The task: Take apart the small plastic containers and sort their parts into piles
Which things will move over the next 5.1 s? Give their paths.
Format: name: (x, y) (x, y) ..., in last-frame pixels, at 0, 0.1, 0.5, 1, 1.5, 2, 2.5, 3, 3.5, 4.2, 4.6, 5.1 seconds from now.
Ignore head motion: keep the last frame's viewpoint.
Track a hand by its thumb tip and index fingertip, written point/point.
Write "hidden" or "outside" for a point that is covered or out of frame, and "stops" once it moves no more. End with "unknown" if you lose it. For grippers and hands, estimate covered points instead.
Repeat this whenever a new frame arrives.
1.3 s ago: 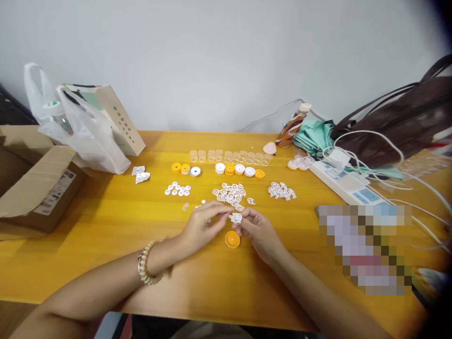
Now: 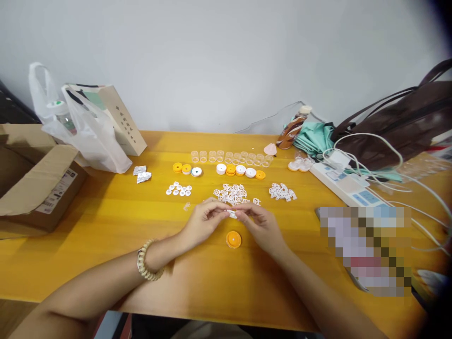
white perforated plastic insert: (232, 214) (233, 215) (234, 216) (235, 216) (232, 216) (222, 199) (225, 203) (269, 191) (283, 189) hidden hidden hidden
left hand: (230, 212)/(232, 210) (231, 213)/(231, 209) (233, 213)/(229, 209) (233, 221)/(239, 212) (232, 222)/(237, 214) (222, 206)/(225, 198) (226, 206)/(229, 201) (224, 210)/(230, 205) (236, 242)/(238, 228) (237, 248)/(236, 238) (236, 250)/(234, 238) (232, 247)/(232, 235)
right hand: (238, 211)/(234, 210) (237, 213)/(233, 215) (238, 212)/(236, 215) (236, 214)/(240, 216) (235, 214)/(240, 219) (245, 201)/(246, 204) (238, 202)/(235, 198) (269, 190)/(271, 190) (284, 187)/(285, 188) (234, 246)/(237, 237) (239, 251)/(238, 237) (237, 244)/(239, 234)

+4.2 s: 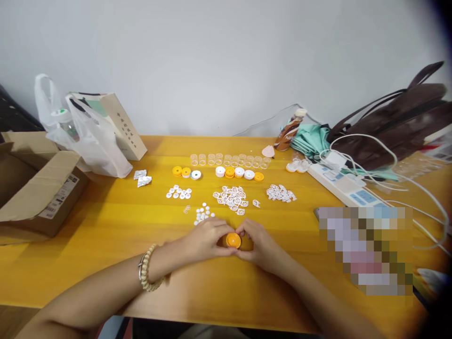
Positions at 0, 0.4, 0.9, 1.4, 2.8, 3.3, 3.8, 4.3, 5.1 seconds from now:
orange round lid: (234, 241) (236, 242) (239, 236) (265, 174) (259, 174) stops
left hand: (237, 249)/(236, 239) (236, 251)/(234, 240) (232, 249)/(232, 237) (230, 247)/(232, 237) (233, 239)/(229, 238) (217, 215)/(212, 220) (211, 213)/(205, 217) (236, 241)/(240, 242) (238, 241)/(233, 239)
right hand: (234, 248)/(236, 239) (239, 253)/(238, 239) (237, 246)/(239, 235) (263, 179)/(265, 172) (233, 248)/(235, 241) (234, 246)/(232, 238) (234, 246)/(231, 237) (235, 246)/(240, 240) (234, 245)/(241, 242)

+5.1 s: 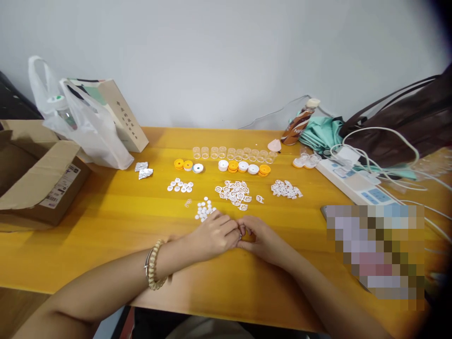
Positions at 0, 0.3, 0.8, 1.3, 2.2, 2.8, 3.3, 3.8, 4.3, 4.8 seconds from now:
white disc with centre hole: hidden (234, 234) (236, 234) (223, 206) (188, 163) stops
clear plastic cup: hidden hidden hidden hidden hidden (304, 161) (291, 177) (249, 213) (242, 231) (241, 230)
white round lid: hidden hidden hidden hidden hidden (297, 163) (278, 179) (240, 218) (236, 236) (235, 236)
left hand: (240, 237)/(234, 234) (210, 214)/(211, 212) (222, 230)/(229, 224) (212, 211)/(219, 210) (233, 231)/(239, 221) (230, 238)/(232, 237) (183, 175)/(182, 177) (227, 221)/(225, 207) (235, 242)/(238, 237) (238, 245)/(236, 238)
right hand: (235, 240)/(243, 238) (235, 242)/(233, 231) (238, 241)/(236, 232) (239, 235)/(236, 215) (261, 206)/(257, 203) (299, 160)/(305, 153) (280, 177)/(291, 173) (242, 214)/(247, 209) (236, 238)/(242, 235) (242, 243)/(237, 228)

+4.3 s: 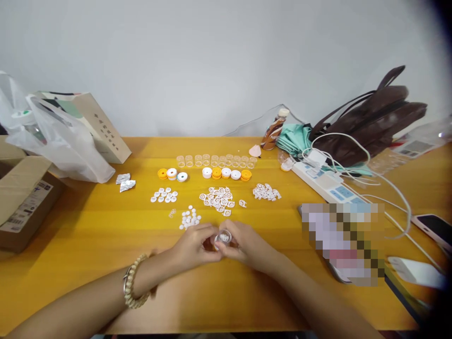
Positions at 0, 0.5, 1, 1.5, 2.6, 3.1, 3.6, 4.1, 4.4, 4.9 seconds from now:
clear plastic cup: (225, 237) (224, 236) (223, 235) (227, 236) (244, 203) (264, 174) (261, 164) hidden hidden hidden
white perforated plastic insert: (224, 238) (221, 239) (219, 239) (218, 241) (223, 242) (222, 244) (222, 243) (221, 240) (235, 219) (224, 207)
white round lid: (220, 242) (218, 242) (217, 242) (216, 244) (220, 245) (221, 246) (221, 245) (220, 243) (222, 242) (222, 254)
left hand: (219, 249)/(221, 243) (221, 252)/(220, 244) (221, 248)/(222, 239) (220, 249)/(222, 240) (224, 252)/(229, 238) (222, 253)/(231, 234) (221, 252)/(230, 234) (225, 251)/(227, 240) (224, 251)/(226, 242) (215, 233)/(217, 224)
right hand: (219, 244)/(225, 241) (224, 249)/(219, 235) (226, 239)/(224, 217) (222, 242)/(221, 222) (243, 205)/(246, 199) (260, 172)/(268, 166) (258, 167)/(262, 155) (223, 247)/(221, 245) (232, 223)/(229, 222) (223, 210)/(219, 218)

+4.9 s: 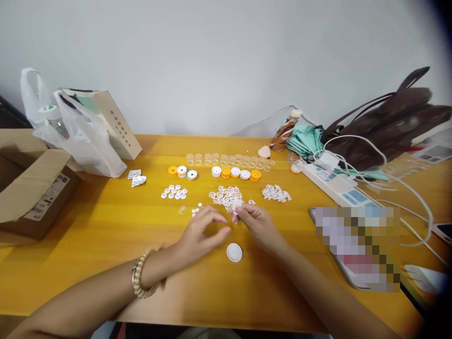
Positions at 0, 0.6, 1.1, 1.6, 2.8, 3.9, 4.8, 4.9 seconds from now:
white perforated plastic insert: (237, 206) (225, 204) (228, 214) (227, 217) (213, 200) (227, 215) (221, 216) (220, 216)
left hand: (228, 231)/(230, 223) (224, 210)/(223, 202) (220, 220)/(232, 211) (220, 220)/(230, 213) (213, 205)/(219, 194) (224, 212)/(222, 215) (222, 222)/(226, 216) (221, 223)/(226, 216)
right hand: (236, 209)/(231, 217) (228, 208)/(225, 212) (229, 212)/(222, 214) (227, 214)/(225, 216) (233, 195)/(234, 194) (231, 208)/(229, 217) (224, 213)/(230, 217) (224, 213)/(230, 218)

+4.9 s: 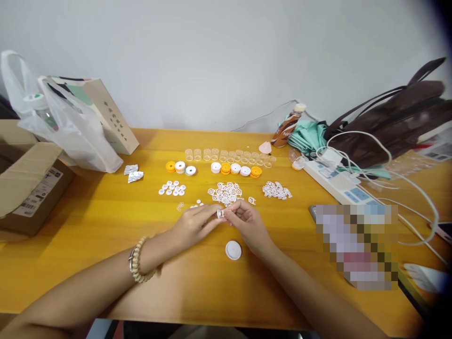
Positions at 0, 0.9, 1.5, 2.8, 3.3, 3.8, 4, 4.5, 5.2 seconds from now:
white perforated plastic insert: (220, 214) (217, 210) (220, 212) (282, 206) stops
white round lid: (233, 250) (233, 250) (233, 250) (228, 239) (215, 168) stops
left hand: (220, 220)/(226, 214) (218, 217)/(222, 206) (218, 217)/(225, 202) (233, 248)/(236, 237) (213, 176)/(217, 163) (222, 191)/(223, 184) (227, 236)/(228, 235) (226, 235)/(225, 236) (224, 235)/(224, 236)
right hand: (224, 210)/(230, 215) (242, 194)/(240, 194) (222, 210)/(221, 205) (228, 248)/(228, 238) (231, 245)/(226, 233) (231, 244)/(227, 231) (230, 243)/(230, 234) stops

